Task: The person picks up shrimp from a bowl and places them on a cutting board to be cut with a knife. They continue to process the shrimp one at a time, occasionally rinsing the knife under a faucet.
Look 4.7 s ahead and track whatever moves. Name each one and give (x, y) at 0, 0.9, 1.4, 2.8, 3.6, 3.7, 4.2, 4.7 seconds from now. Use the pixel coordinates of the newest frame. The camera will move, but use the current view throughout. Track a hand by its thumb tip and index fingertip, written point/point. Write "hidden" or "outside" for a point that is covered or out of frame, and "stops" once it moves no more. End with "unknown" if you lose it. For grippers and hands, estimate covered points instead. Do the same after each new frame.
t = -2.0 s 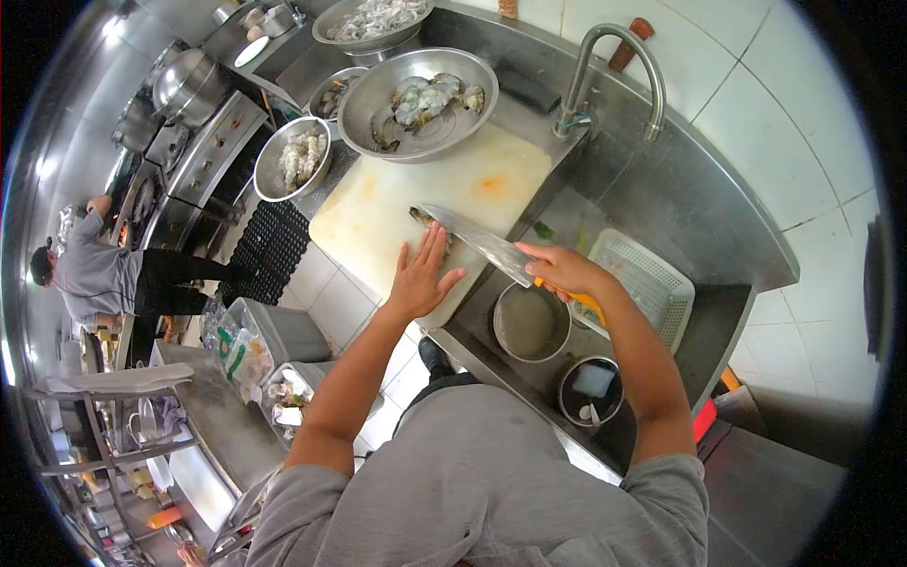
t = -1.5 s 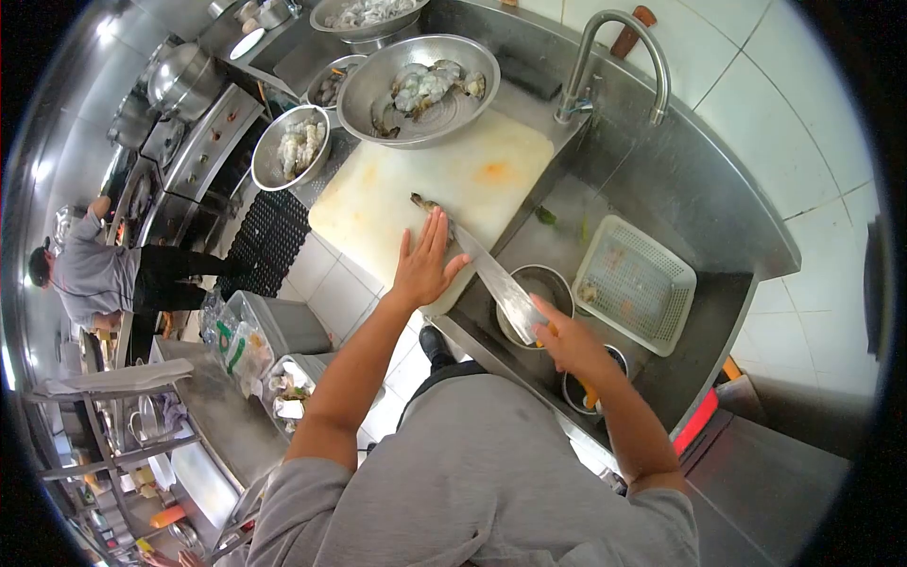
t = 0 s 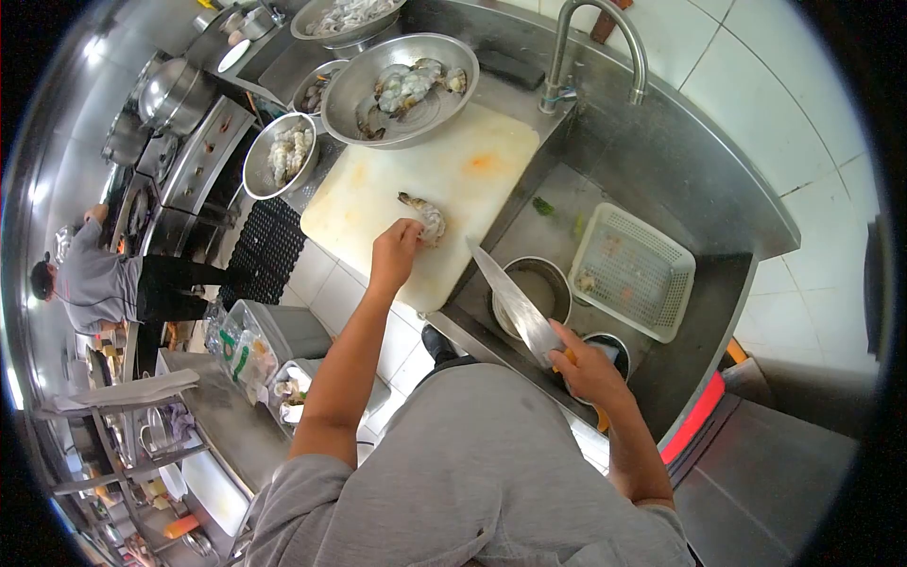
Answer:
chef's knife with yellow handle: (533, 326) (522, 326) (525, 326) (526, 320) (562, 316) (567, 317) (566, 311) (552, 293)
raw peeled shrimp with dark tail: (429, 218) (426, 211) (433, 219) (447, 173) stops
left hand: (421, 227)/(421, 227) (432, 236)/(435, 228) (435, 179)/(432, 180) (406, 176)/(406, 160) (650, 124)/(640, 123) (647, 132)/(641, 133) (442, 173)/(444, 166) (451, 200)/(445, 183)
right hand: (553, 357)/(556, 324) (543, 358)/(547, 325) (545, 358)/(549, 326) (545, 355)/(552, 324) (574, 357)/(584, 326) (576, 356)/(585, 327) (579, 354)/(590, 325) (569, 336)/(575, 307)

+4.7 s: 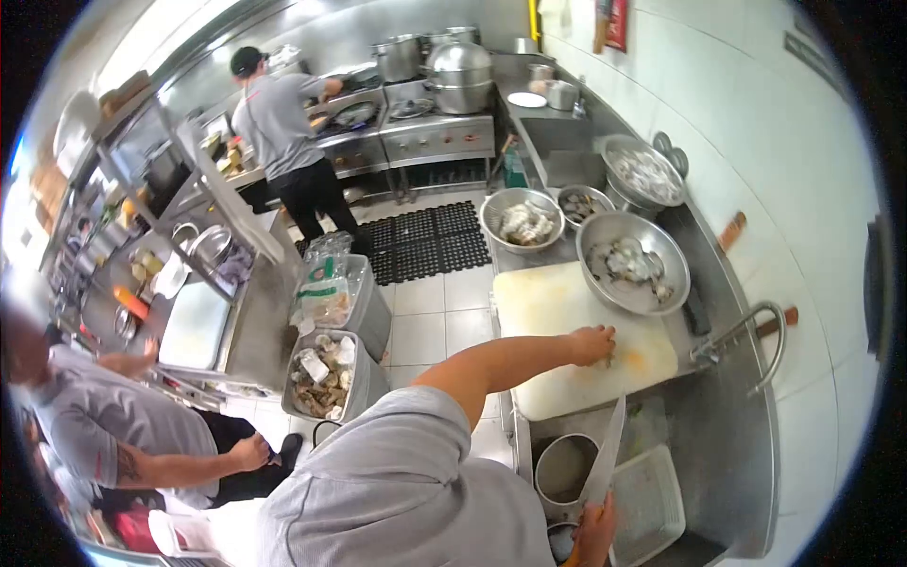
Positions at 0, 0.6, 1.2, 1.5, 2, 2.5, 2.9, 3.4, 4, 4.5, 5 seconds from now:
chef's knife with yellow handle: (602, 472) (599, 467) (584, 454) (603, 458) (601, 462) (605, 451) (602, 435) (603, 451) (601, 456) (600, 440) (592, 435)
raw peeled shrimp with dark tail: (609, 347) (575, 381) (572, 371) (578, 377) stops
left hand: (598, 362)/(604, 348) (565, 381)/(581, 367) (572, 381)/(569, 370) (568, 390)/(566, 380) (570, 392)/(587, 384) (569, 391)/(587, 383) (570, 393)/(586, 384) (570, 392)/(586, 383) (567, 393)/(579, 383) (565, 394)/(576, 383) (560, 397)/(575, 386)
right hand: (589, 506)/(605, 492) (584, 494)/(600, 480) (578, 486)/(589, 481) (593, 486)/(605, 483) (593, 497)/(608, 491) (603, 484)/(614, 481) (598, 467)/(610, 466) (601, 488)/(613, 485) (598, 495)/(611, 492) (597, 478)/(609, 476) (591, 469)/(602, 466)

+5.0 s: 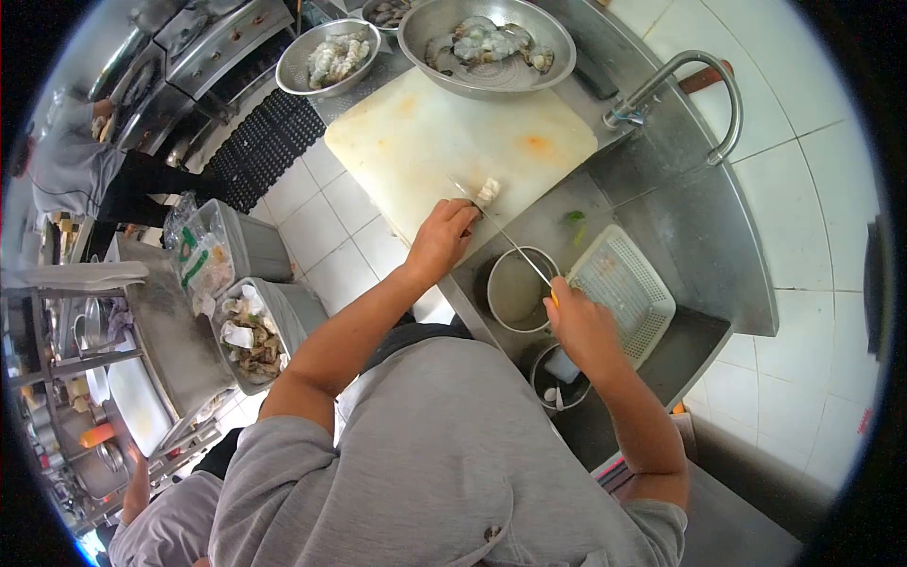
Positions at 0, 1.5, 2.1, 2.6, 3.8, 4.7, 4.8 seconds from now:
chef's knife with yellow handle: (529, 262) (544, 289) (523, 282) (571, 297) (577, 288) (644, 275) (614, 274)
raw peeled shrimp with dark tail: (541, 58) (541, 58) (541, 58) (541, 58) (540, 66) (499, 91) (496, 94)
left hand: (467, 231)/(477, 211) (458, 234)/(458, 220) (458, 234)/(461, 223) (490, 217)/(487, 194) (528, 65)/(528, 55) (485, 97)/(479, 89) (483, 100)/(478, 90)
right hand: (549, 305)/(560, 296) (564, 336)/(581, 326) (543, 327)/(557, 318) (575, 348)/(586, 340) (576, 344)/(586, 342) (631, 316)/(630, 320) (605, 325)/(606, 330)

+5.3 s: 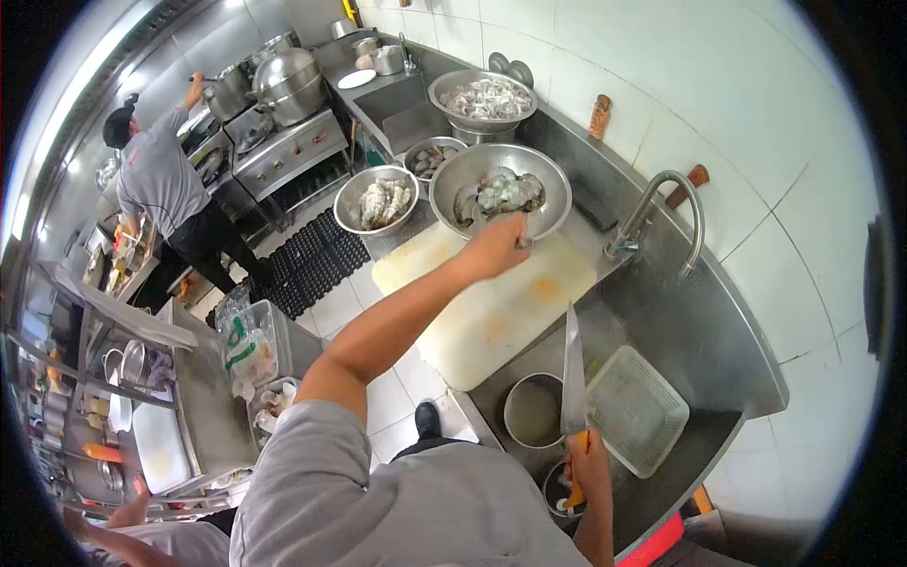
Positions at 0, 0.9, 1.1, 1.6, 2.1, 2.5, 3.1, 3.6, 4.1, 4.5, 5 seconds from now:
chef's knife with yellow handle: (574, 401) (550, 365) (547, 360) (551, 372) (529, 413) (559, 433) (549, 434) (545, 433) (555, 436) (581, 432) (556, 408)
raw peeled shrimp with dark tail: (522, 241) (493, 324) (494, 317) (494, 317) (494, 317) (495, 323) (491, 323) (504, 330) (504, 330) (504, 330) (492, 328)
left hand: (525, 254)/(520, 237) (485, 344)/(480, 313) (499, 370)/(496, 322) (500, 368)/(494, 321) (504, 369)/(493, 320) (501, 343)/(495, 317) (480, 325)/(480, 328) (528, 303)/(525, 308) (682, 273)/(681, 279) (517, 296)/(536, 289) (483, 327)/(494, 308)
right hand: (572, 439)/(574, 441) (562, 389)/(563, 357) (561, 381)/(559, 351) (567, 394)/(564, 364) (541, 448)/(551, 417) (567, 471)/(582, 438) (555, 467)/(568, 439) (551, 465)/(563, 440) (555, 469)/(571, 445) (576, 468)/(595, 451) (555, 447)/(567, 430)

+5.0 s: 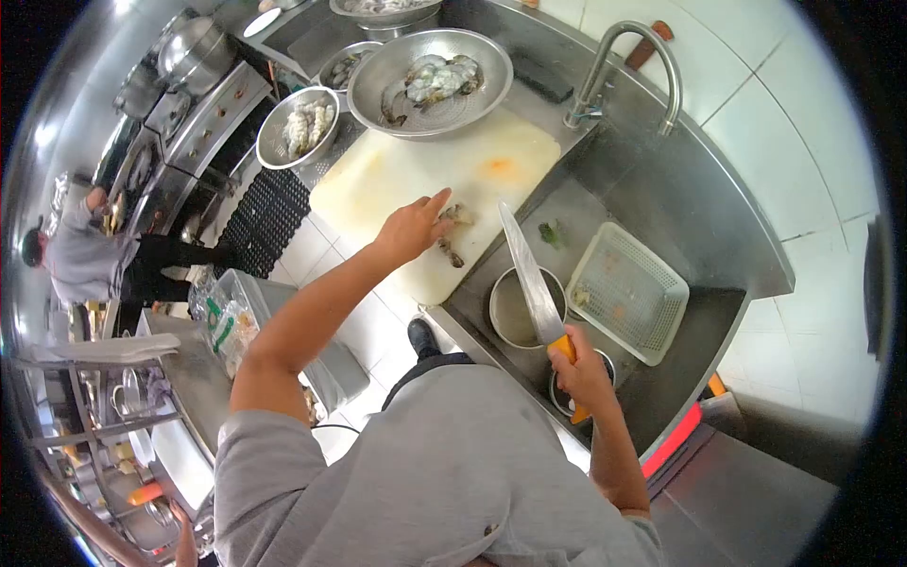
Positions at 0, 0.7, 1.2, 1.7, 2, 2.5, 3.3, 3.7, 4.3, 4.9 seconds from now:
chef's knife with yellow handle: (543, 306) (523, 298) (538, 289) (543, 283) (522, 264) (529, 263) (523, 263) (526, 278) (532, 288) (525, 289)
left hand: (439, 230)/(447, 205) (447, 229)/(440, 219) (451, 238)/(461, 217) (452, 238)/(464, 216) (452, 237)/(464, 216) (453, 238)/(457, 218) (453, 243)/(459, 221) (454, 246)/(459, 224) (450, 244)/(454, 229) (447, 248)/(449, 236)
right hand: (550, 353)/(560, 329) (536, 340)/(549, 319) (555, 330)/(568, 311) (566, 322)/(578, 308) (541, 300)/(554, 289) (549, 305)/(561, 293) (543, 302)/(554, 290) (551, 318)/(562, 309) (557, 329)/(569, 317) (554, 333)/(565, 319)

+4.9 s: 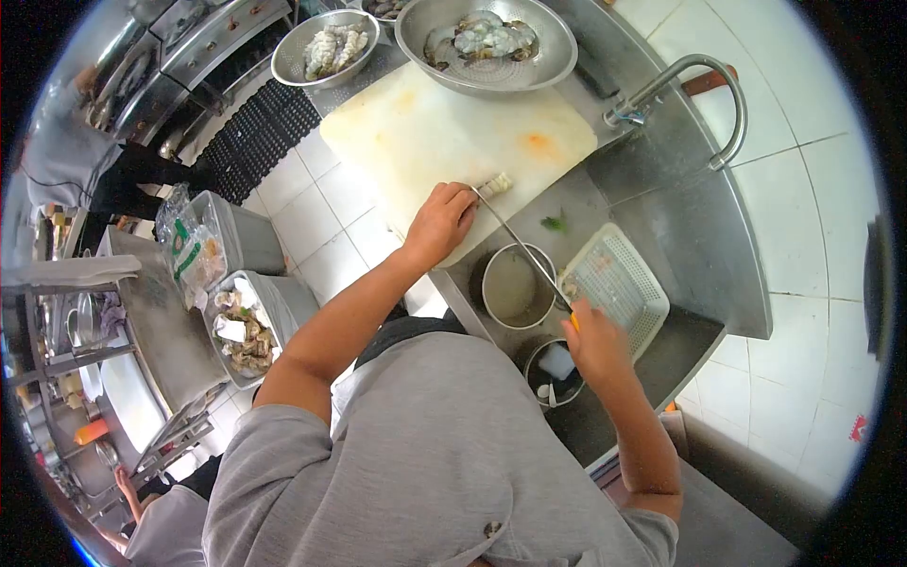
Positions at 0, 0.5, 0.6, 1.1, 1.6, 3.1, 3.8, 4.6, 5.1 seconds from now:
chef's knife with yellow handle: (544, 274) (536, 258) (542, 273) (528, 260) (535, 280) (543, 294) (539, 281) (539, 280) (541, 247)
raw peeled shrimp with dark tail: (489, 189) (489, 191) (487, 191) (487, 192) (485, 193) (352, 28) hidden hidden hidden
raw peeled shrimp with dark tail: (434, 44) (434, 44) (434, 44) (434, 44) (434, 44) (434, 44) (435, 71) (477, 172) (484, 162)
left hand: (471, 212)/(477, 199) (469, 212)/(474, 200) (467, 213)/(470, 201) (467, 217)/(471, 205) (463, 218)/(466, 206) (361, 4)/(358, 4) (441, 47)/(437, 35) (478, 149)/(479, 145) (486, 178)/(482, 154)
right hand: (565, 323)/(577, 312) (555, 307)/(569, 299) (562, 322)/(576, 312) (546, 305)/(559, 296) (553, 327)/(566, 318) (549, 344)/(562, 329) (548, 333)/(561, 325) (543, 324)/(553, 313) (555, 278)/(558, 242)

